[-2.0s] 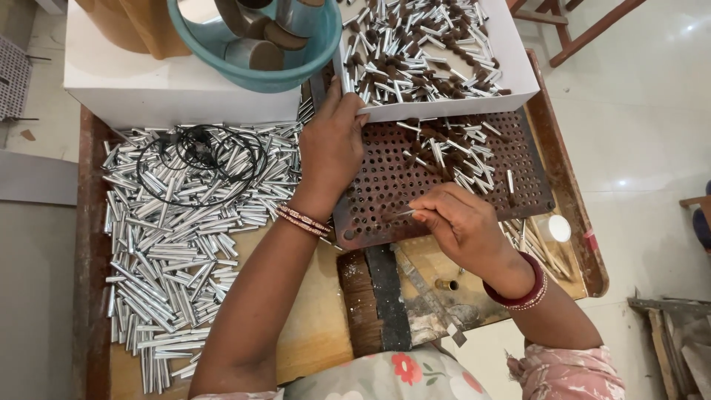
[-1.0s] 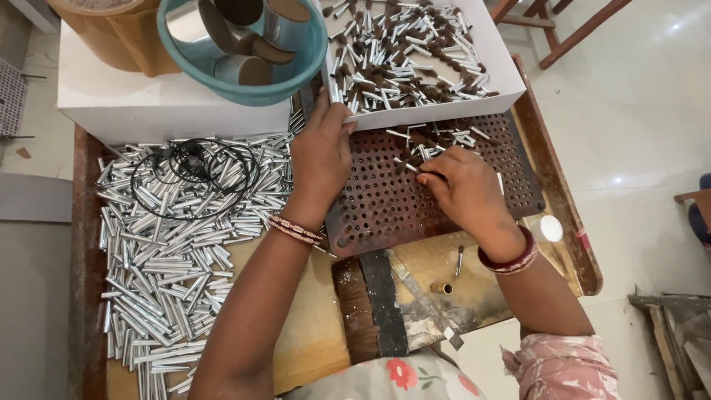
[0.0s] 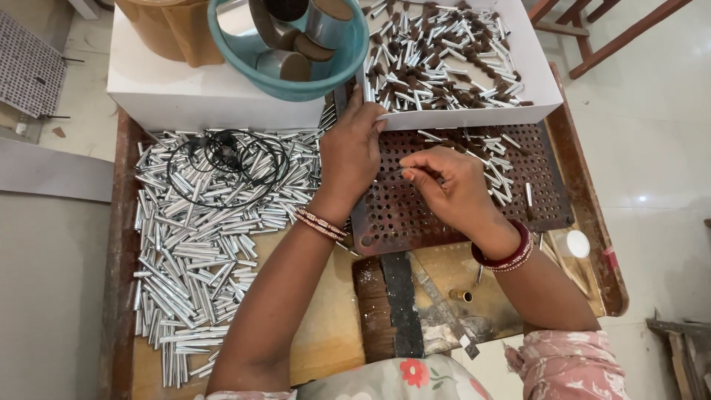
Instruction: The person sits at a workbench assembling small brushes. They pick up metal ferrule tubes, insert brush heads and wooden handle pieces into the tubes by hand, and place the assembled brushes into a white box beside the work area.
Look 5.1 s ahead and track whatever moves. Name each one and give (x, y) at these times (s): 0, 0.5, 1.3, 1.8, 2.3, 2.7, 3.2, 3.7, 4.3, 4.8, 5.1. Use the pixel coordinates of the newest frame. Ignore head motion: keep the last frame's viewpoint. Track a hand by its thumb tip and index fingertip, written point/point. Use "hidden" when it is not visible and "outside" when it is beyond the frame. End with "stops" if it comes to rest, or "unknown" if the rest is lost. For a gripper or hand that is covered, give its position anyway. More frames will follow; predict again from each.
silver ferrule with brown bristles: hidden hidden (407, 169) (404, 189) (405, 173) hidden hidden hidden hidden hidden hidden
silver ferrule with brown bristles: hidden hidden (417, 156) (417, 156) (417, 156) (415, 160) (413, 164) (406, 178) hidden hidden hidden
right hand: (407, 172)/(407, 161) (380, 173)/(402, 167) (435, 167)/(429, 161) (422, 194)/(424, 184) (411, 174)/(415, 166) (384, 170)/(410, 166) (427, 165)/(427, 158) (422, 175)/(425, 167) (445, 153)/(451, 147) (454, 196)/(463, 188) (447, 179)/(451, 161)

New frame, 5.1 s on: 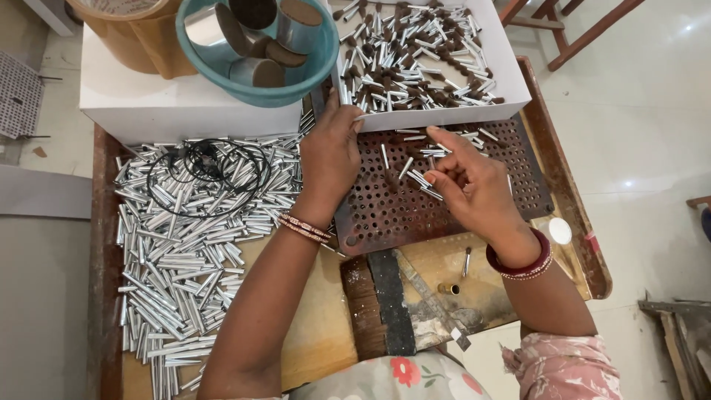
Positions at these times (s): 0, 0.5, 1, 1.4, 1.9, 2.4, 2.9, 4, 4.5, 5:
silver ferrule with brown bristles: (404, 170) (381, 180) hidden hidden hidden hidden hidden hidden hidden hidden
silver ferrule with brown bristles: (386, 160) (386, 160) (386, 160) (386, 160) (384, 164) (359, 181) hidden hidden hidden hidden
right hand: (426, 173)/(429, 156) (396, 176)/(399, 168) (365, 183)/(392, 169) (379, 164)/(384, 157) (405, 163)/(399, 159) (382, 182)/(385, 173) (356, 188)/(384, 171) (432, 157)/(435, 148) (412, 175)/(413, 165) (382, 172)/(407, 169)

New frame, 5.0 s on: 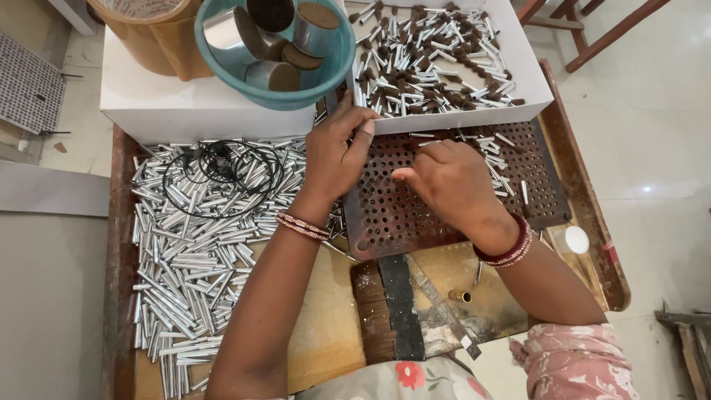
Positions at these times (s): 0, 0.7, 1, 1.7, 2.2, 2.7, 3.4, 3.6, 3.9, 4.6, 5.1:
silver ferrule with brown bristles: hidden (427, 165) (387, 156) (383, 158) (381, 160) (380, 171) hidden hidden hidden hidden hidden
silver ferrule with brown bristles: hidden hidden hidden hidden hidden hidden (440, 190) (445, 192) (438, 176) (393, 165) hidden
left hand: (370, 122)/(374, 117) (369, 125)/(373, 116) (370, 126)/(374, 120) (364, 117)/(375, 120) (362, 118)/(372, 121) (362, 117)/(372, 122) (374, 121)/(373, 120) (401, 150)/(378, 121) (404, 154)/(372, 121) (374, 124)/(371, 114) (375, 122)/(373, 114)
right hand: (395, 175)/(420, 172) (438, 168)/(442, 162) (408, 159)/(409, 151) (367, 162)/(392, 161) (395, 162)/(393, 154) (391, 167)/(396, 160) (423, 162)/(427, 151) (449, 207)/(458, 195) (445, 185)/(448, 178) (394, 160)/(404, 153) (377, 160)/(399, 156)

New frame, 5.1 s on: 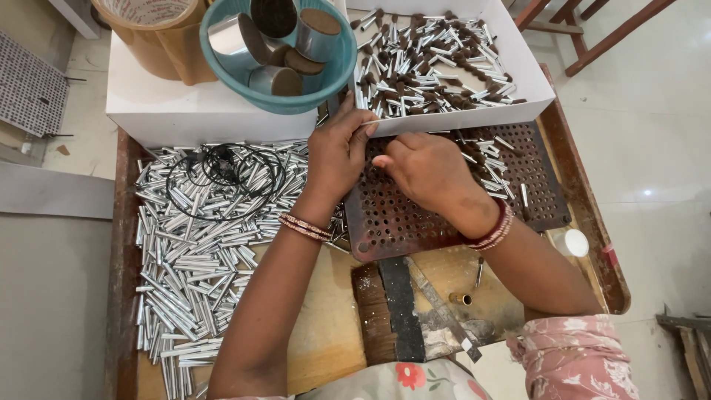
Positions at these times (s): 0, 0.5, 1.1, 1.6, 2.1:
silver ferrule with brown bristles: hidden (427, 187) (402, 163) hidden hidden
right hand: (375, 161)/(397, 157) (437, 196)/(444, 190) (406, 157)/(411, 151) (380, 153)/(408, 154) (381, 151)/(404, 154)

